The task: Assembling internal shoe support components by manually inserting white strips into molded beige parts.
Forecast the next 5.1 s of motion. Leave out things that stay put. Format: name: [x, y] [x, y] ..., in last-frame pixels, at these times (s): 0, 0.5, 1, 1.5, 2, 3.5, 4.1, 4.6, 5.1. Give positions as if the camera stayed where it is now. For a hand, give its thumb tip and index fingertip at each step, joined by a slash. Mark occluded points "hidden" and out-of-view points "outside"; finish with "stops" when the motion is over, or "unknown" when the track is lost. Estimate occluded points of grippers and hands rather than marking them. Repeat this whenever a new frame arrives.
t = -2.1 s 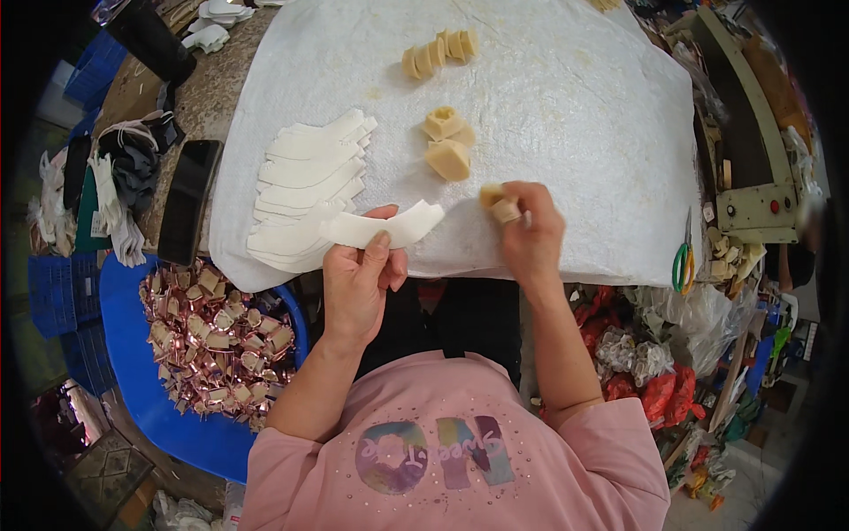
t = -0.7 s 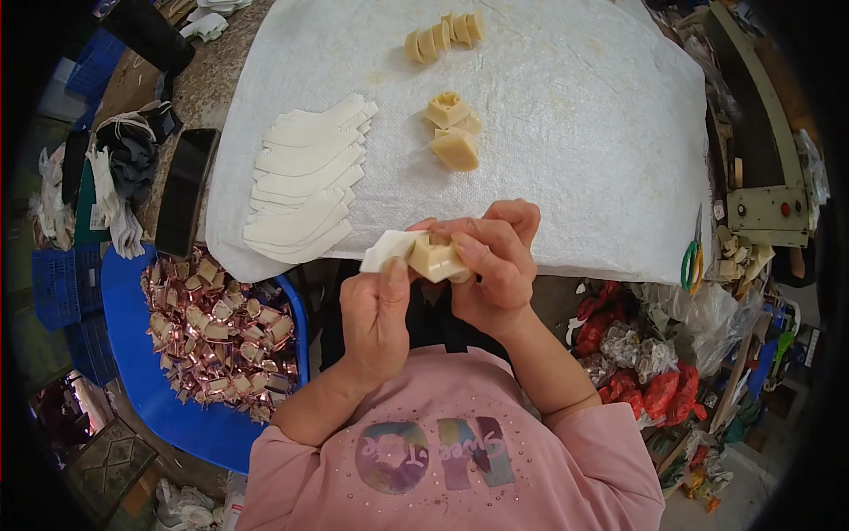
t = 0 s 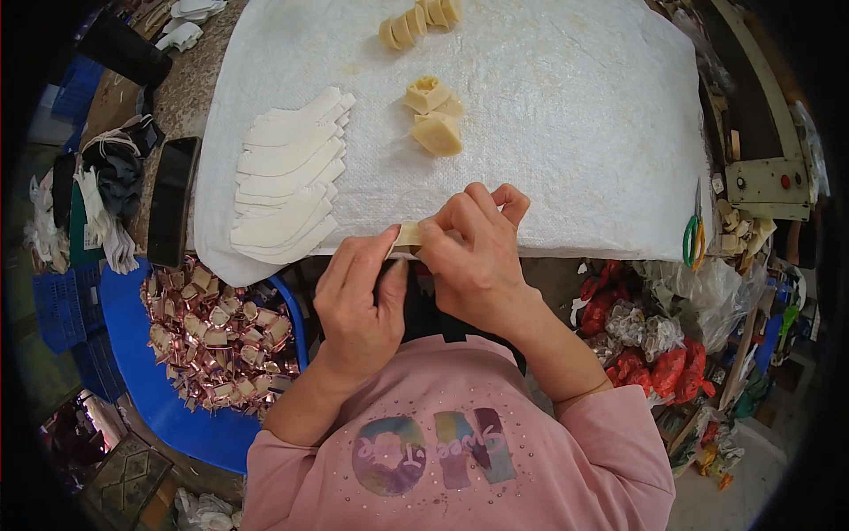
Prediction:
white strip with metallic pink backing: [397, 239] [410, 254] [394, 242] [440, 246] [423, 241] [433, 245] [407, 250] [418, 254] [391, 237]
beige molded heel block: [411, 235] [426, 256] [410, 249] [427, 275] [426, 249] [436, 257] [429, 247] [432, 279] [414, 264]
left hand: [394, 253]/[397, 231] [415, 256]/[408, 247] [400, 256]/[396, 257] [409, 283]/[409, 283] [425, 272]/[427, 274] [425, 252]/[412, 243] [410, 276]/[413, 216] [390, 270]/[409, 201] [393, 254]/[389, 206]
right hand: [438, 252]/[424, 241] [437, 272]/[423, 261] [426, 262]/[414, 244] [467, 246]/[449, 231] [447, 261]/[430, 242] [432, 247]/[437, 237] [431, 264]/[432, 206] [428, 239]/[412, 230] [426, 268]/[390, 247]

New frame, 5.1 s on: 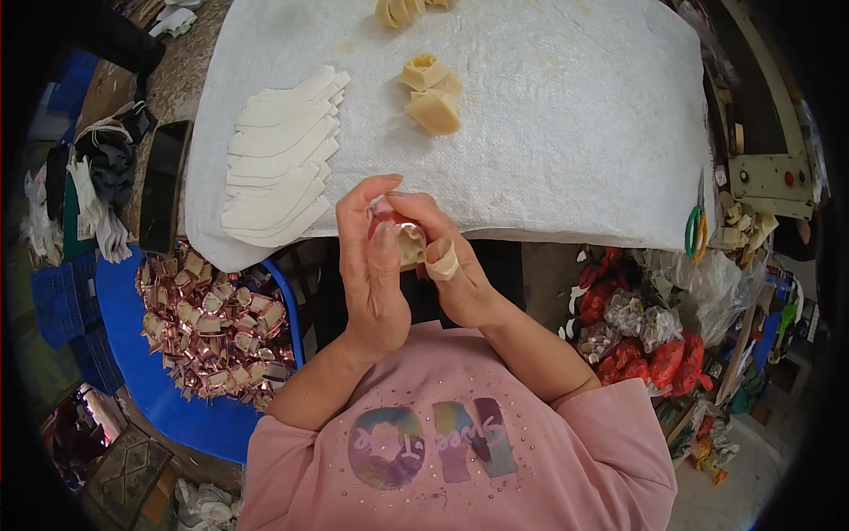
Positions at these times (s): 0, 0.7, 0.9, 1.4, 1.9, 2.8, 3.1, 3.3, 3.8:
white strip with metallic pink backing: [386, 216] [391, 213] [402, 247] [386, 224] [404, 259] [424, 255] [413, 206] [401, 197] [156, 344]
beige molded heel block: [410, 244] [401, 237] [424, 259] [408, 239] [410, 234] [413, 231] [406, 236] [397, 224] [146, 343]
left hand: [388, 234]/[384, 184] [361, 230]/[390, 156] [423, 258]/[415, 187] [385, 251]/[383, 169] [421, 255]/[403, 201] [438, 233]/[396, 208] [430, 230]/[387, 215] [413, 224]/[374, 205] [158, 325]/[131, 329]
right hand: [422, 248]/[385, 227] [449, 198]/[420, 182] [423, 223]/[418, 232] [443, 198]/[439, 202] [433, 207]/[427, 206] [432, 203]/[408, 198] [423, 222]/[397, 200] [415, 214]/[398, 180] [351, 183]/[335, 165]

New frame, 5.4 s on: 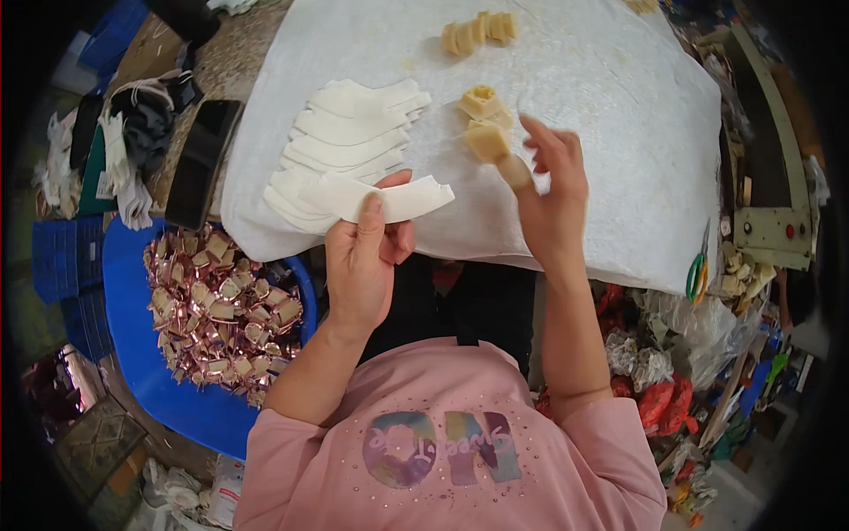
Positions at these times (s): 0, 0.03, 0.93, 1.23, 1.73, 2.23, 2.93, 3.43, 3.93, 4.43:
white strip with metallic pink backing: [386, 203] [391, 201] [407, 214] [419, 217] [420, 215] [425, 231] [427, 232] [449, 243] [449, 222] [449, 201]
beige molded heel block: [487, 142] [487, 142] [527, 193] [527, 189] [483, 238] [471, 254] [453, 233] [459, 239] [442, 234] [423, 228]
beige molded heel block: [482, 102] [482, 102] [518, 164] [520, 152] [527, 151] stops
left hand: [372, 198]/[406, 180] [377, 196]/[410, 179] [386, 205]/[422, 186] [397, 211]/[433, 196] [417, 219]/[448, 200] [424, 238]/[460, 226] [414, 236]/[420, 225] [436, 253]/[442, 227] [471, 256]/[452, 253] [412, 246]/[414, 245]
right hand: [494, 188]/[498, 168] [497, 175]/[497, 154] [539, 204]/[544, 163] [544, 190]/[543, 153] [491, 244]/[504, 217] [478, 251]/[490, 240] [482, 256]/[472, 242] [482, 255]/[471, 245] [471, 278]/[464, 270] [476, 254]/[485, 228]

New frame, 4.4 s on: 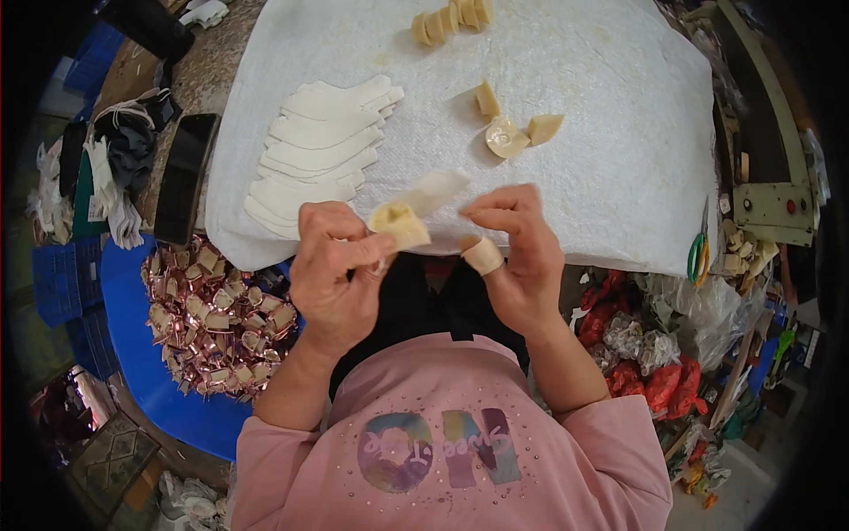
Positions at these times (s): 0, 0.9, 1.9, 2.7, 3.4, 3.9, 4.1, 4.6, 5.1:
white strip with metallic pink backing: [423, 196] [458, 245] [450, 227] [434, 245] [434, 256] [422, 232] [421, 246] [431, 229] [439, 283]
beige molded heel block: [399, 227] [436, 243] [445, 250] [457, 237] [458, 279] [438, 257] [440, 255] [435, 244] [452, 262]
left hand: [391, 245]/[390, 245] [423, 256]/[423, 258] [439, 247]/[432, 236] [439, 287]/[437, 257] [432, 267]/[437, 194] [417, 240]/[414, 194] [427, 249]/[426, 200] [472, 292]/[414, 180] [441, 272]/[448, 226]
right hand: [456, 250]/[463, 222] [468, 239]/[446, 225] [455, 245]/[452, 228] [457, 255]/[454, 199] [449, 235]/[435, 237] [448, 263]/[421, 220] [447, 262]/[425, 223] [437, 246]/[449, 224] [467, 222]/[457, 236]

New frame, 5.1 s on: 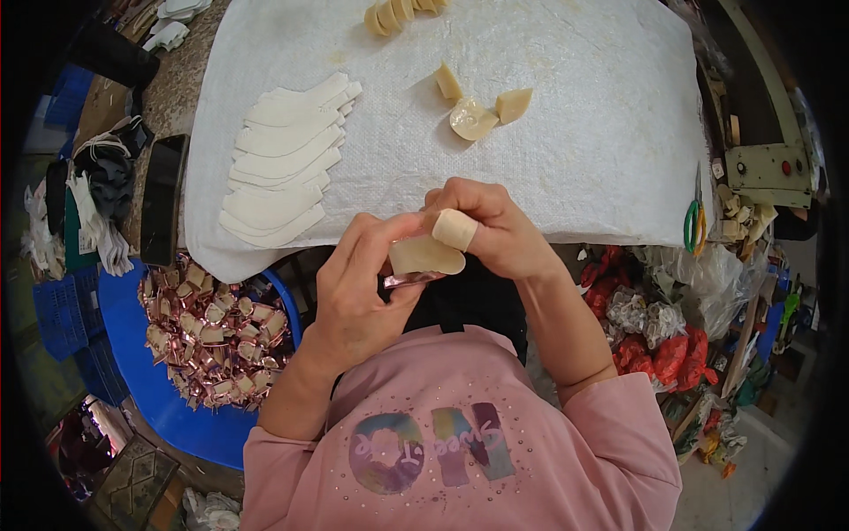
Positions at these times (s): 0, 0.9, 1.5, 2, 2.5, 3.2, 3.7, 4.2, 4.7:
white strip with metallic pink backing: [413, 277] [423, 263] [227, 260] hidden hidden hidden hidden hidden hidden
beige molded heel block: [424, 255] [411, 247] [228, 278] hidden hidden hidden hidden hidden hidden
white strip with metallic pink backing: [272, 212] [272, 212] [272, 212] [272, 212] [273, 207] [180, 180] [338, 207] [364, 206] [342, 226]
beige molded heel block: [512, 105] [512, 105] [512, 105] [512, 105] [512, 105] [512, 105] [512, 105] [541, 124] [404, 248]
left hand: [416, 266]/[415, 218] [432, 242]/[393, 224] [243, 274]/[210, 266] [197, 296]/[179, 284] [312, 242]/[309, 219] [305, 248]/[296, 212] [329, 202]/[354, 175] [333, 205]/[369, 177] [349, 231]/[389, 206]
right hand: [434, 212]/[428, 228] [436, 215]/[406, 210] [356, 203]/[353, 184] [332, 200]/[334, 194] [317, 203]/[320, 189] [297, 114]/[287, 77] [519, 121]/[520, 109] [540, 136]/[548, 108] [417, 239]/[420, 228]

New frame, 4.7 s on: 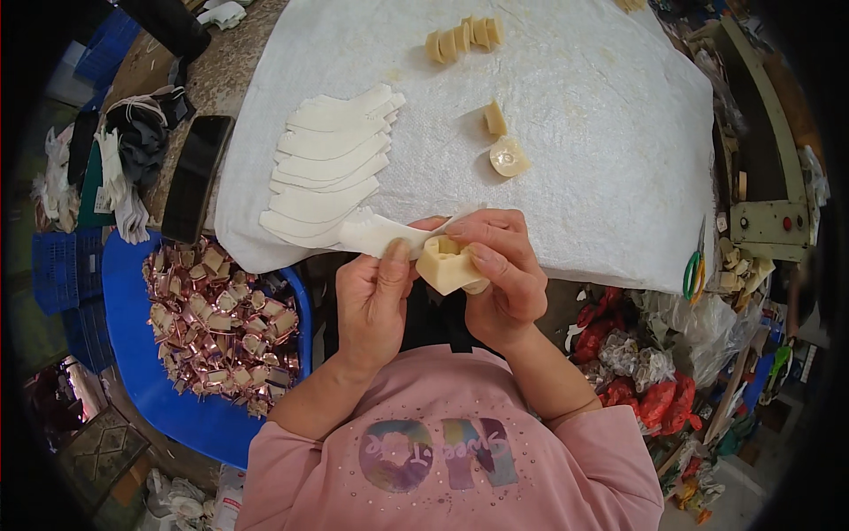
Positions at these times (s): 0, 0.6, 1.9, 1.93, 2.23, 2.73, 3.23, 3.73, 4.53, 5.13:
white strip with metallic pink backing: [393, 236] [389, 243] hidden hidden [443, 215] [457, 260] [442, 243] [459, 295] [443, 251] [441, 260]
beige molded heel block: [448, 264] [431, 250] [436, 264] [436, 264] [419, 240] [450, 277] [445, 254] [445, 279] [459, 266] [462, 258]
left hand: [395, 242]/[431, 225] [384, 252]/[416, 226] [441, 268]/[434, 264] [440, 267]/[433, 264] [409, 255]/[411, 253] [430, 291]/[438, 284] [436, 276]/[435, 277] [435, 288]/[430, 294] [448, 256]/[442, 250] [450, 281]/[455, 277]
right hand: [454, 259]/[468, 248] [440, 255]/[453, 241] [444, 286]/[432, 275] [446, 284]/[434, 272] [443, 268]/[443, 246] [495, 260]/[470, 254] [465, 260]/[449, 250] [449, 279]/[445, 239] [465, 260]/[462, 239] [465, 269]/[459, 218]

